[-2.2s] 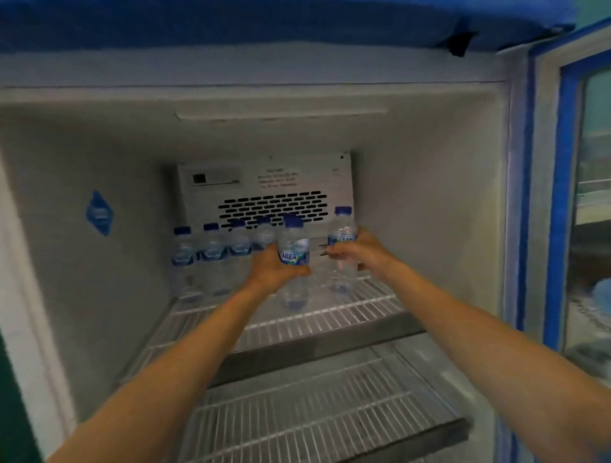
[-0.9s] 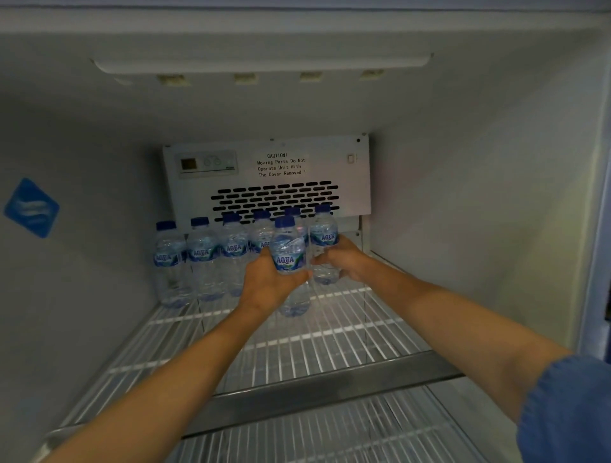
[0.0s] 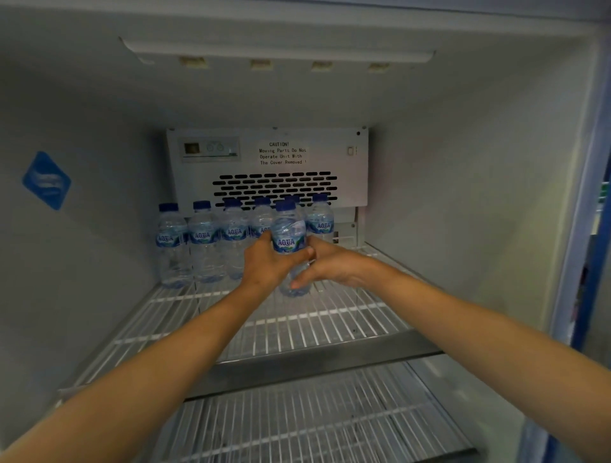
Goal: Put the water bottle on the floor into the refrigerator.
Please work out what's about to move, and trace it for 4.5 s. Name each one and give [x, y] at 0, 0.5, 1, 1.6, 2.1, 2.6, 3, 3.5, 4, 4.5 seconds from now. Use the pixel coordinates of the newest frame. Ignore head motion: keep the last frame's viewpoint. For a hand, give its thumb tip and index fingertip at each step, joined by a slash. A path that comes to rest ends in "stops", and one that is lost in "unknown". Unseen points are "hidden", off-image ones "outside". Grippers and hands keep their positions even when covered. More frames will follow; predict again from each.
small Aqua water bottle with blue cap: [290, 247] [345, 227] stops
left hand: [312, 249]/[286, 232] [329, 279]/[311, 255] [332, 313]/[326, 281] [333, 314]/[328, 283] [332, 313]/[328, 282] [295, 302]/[299, 296] outside unknown
right hand: [291, 288]/[283, 255] [330, 257]/[329, 237] [338, 255]/[331, 239] [341, 255]/[332, 241] [344, 255]/[332, 240] [360, 267]/[358, 254] outside/[122, 444] unknown

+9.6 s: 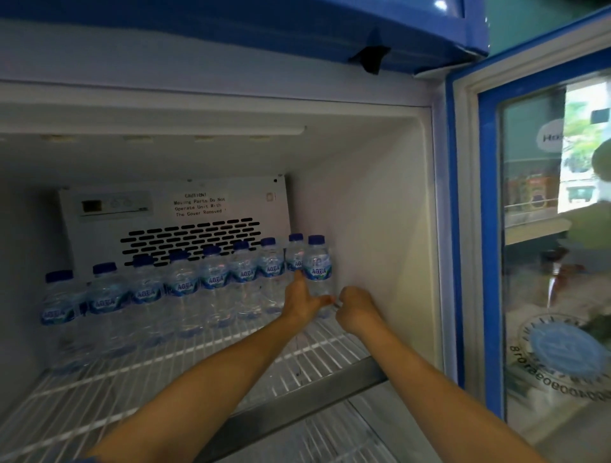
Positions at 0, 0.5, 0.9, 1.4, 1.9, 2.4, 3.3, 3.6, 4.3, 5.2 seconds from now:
left hand: [339, 299]/[312, 272] [332, 303]/[308, 285] [330, 301]/[306, 286] [315, 316]/[298, 304] outside unknown
right hand: [341, 307]/[343, 301] [322, 328]/[340, 322] [318, 336]/[329, 318] [318, 335]/[329, 318] [187, 434]/[189, 414] unknown

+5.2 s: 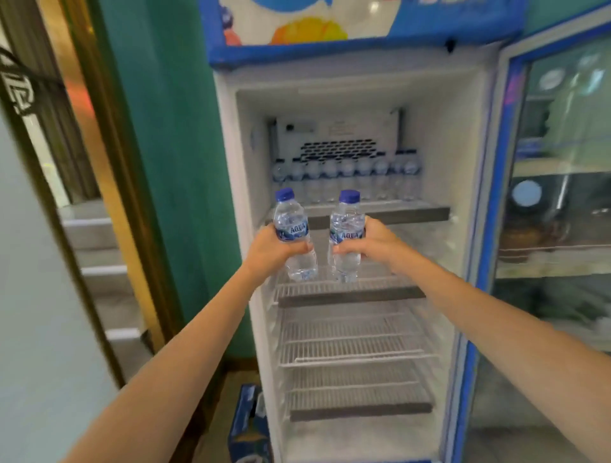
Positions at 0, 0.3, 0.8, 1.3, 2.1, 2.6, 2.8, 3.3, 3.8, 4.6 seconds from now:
small Aqua water bottle with blue cap: [347, 236] [382, 176] [397, 178] [390, 179] stops
small Aqua water bottle with blue cap: [295, 235] [322, 182] [341, 173] [367, 179] stops
left hand: [312, 249]/[303, 236] [336, 189]/[319, 178] [351, 180]/[340, 171] [376, 187]/[364, 173] [377, 198]/[364, 187] [378, 195]/[363, 185] [380, 195]/[364, 186] [377, 197]/[363, 185] [355, 199]/[350, 195] [153, 395]/[153, 389]
right hand: [333, 252]/[337, 229] [366, 183]/[371, 171] [385, 182]/[393, 175] [381, 185]/[385, 175] [383, 192]/[384, 189] [383, 191]/[389, 182] [383, 190]/[390, 181] [383, 190]/[391, 181] [377, 194]/[381, 195] [166, 389]/[175, 374]

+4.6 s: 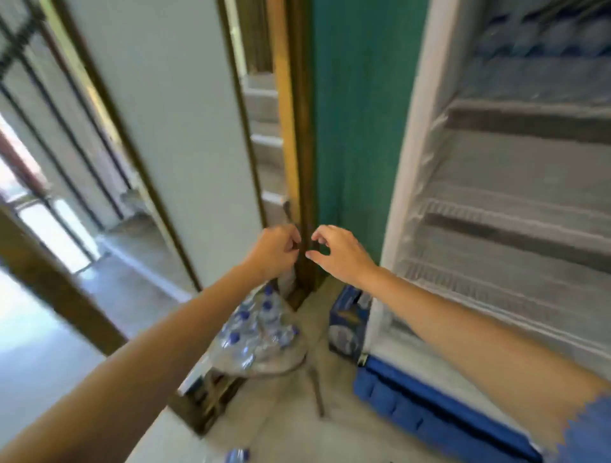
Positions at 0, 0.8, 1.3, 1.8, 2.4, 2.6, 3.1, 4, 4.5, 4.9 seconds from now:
small Aqua water bottle with blue cap: hidden outside outside outside [206, 370] [216, 303] [477, 124] outside outside outside
small Aqua water bottle with blue cap: hidden outside outside outside [175, 400] [178, 328] [384, 126] [579, 54] [566, 61] [563, 64]
left hand: [295, 253]/[295, 248] outside outside outside [190, 403]/[173, 391] [193, 330]/[178, 312] [409, 126]/[399, 108] [606, 50]/[592, 38] [593, 58]/[578, 42] [572, 94]/[561, 71]
right hand: [305, 253]/[314, 243] outside outside outside [195, 384]/[199, 359] [201, 309]/[209, 284] [443, 122]/[455, 110] outside [610, 58]/outside [584, 89]/outside

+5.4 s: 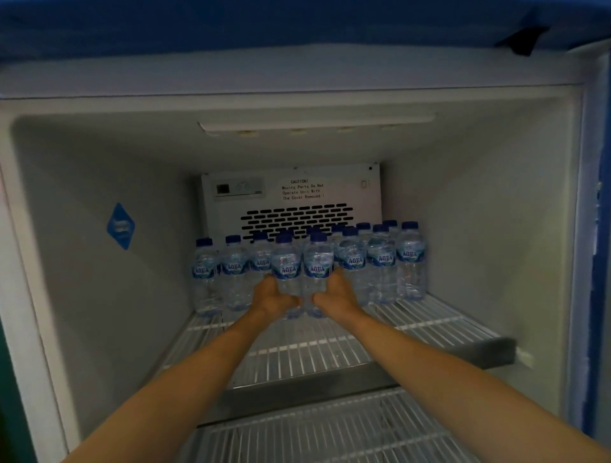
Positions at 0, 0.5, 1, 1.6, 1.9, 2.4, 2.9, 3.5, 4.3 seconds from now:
left hand: [304, 300]/[285, 282] [308, 299]/[286, 280] [310, 297]/[287, 276] [328, 264]/[323, 224] [331, 262]/[323, 226] [318, 250]/[304, 209] [309, 301]/[290, 276] [293, 298]/[272, 279] unknown
right hand: [313, 296]/[324, 269] [313, 292]/[323, 274] [319, 291]/[331, 275] [308, 334]/[324, 307] [312, 339]/[320, 315] [308, 339]/[313, 311] [302, 365]/[287, 333] [302, 364]/[288, 336] unknown

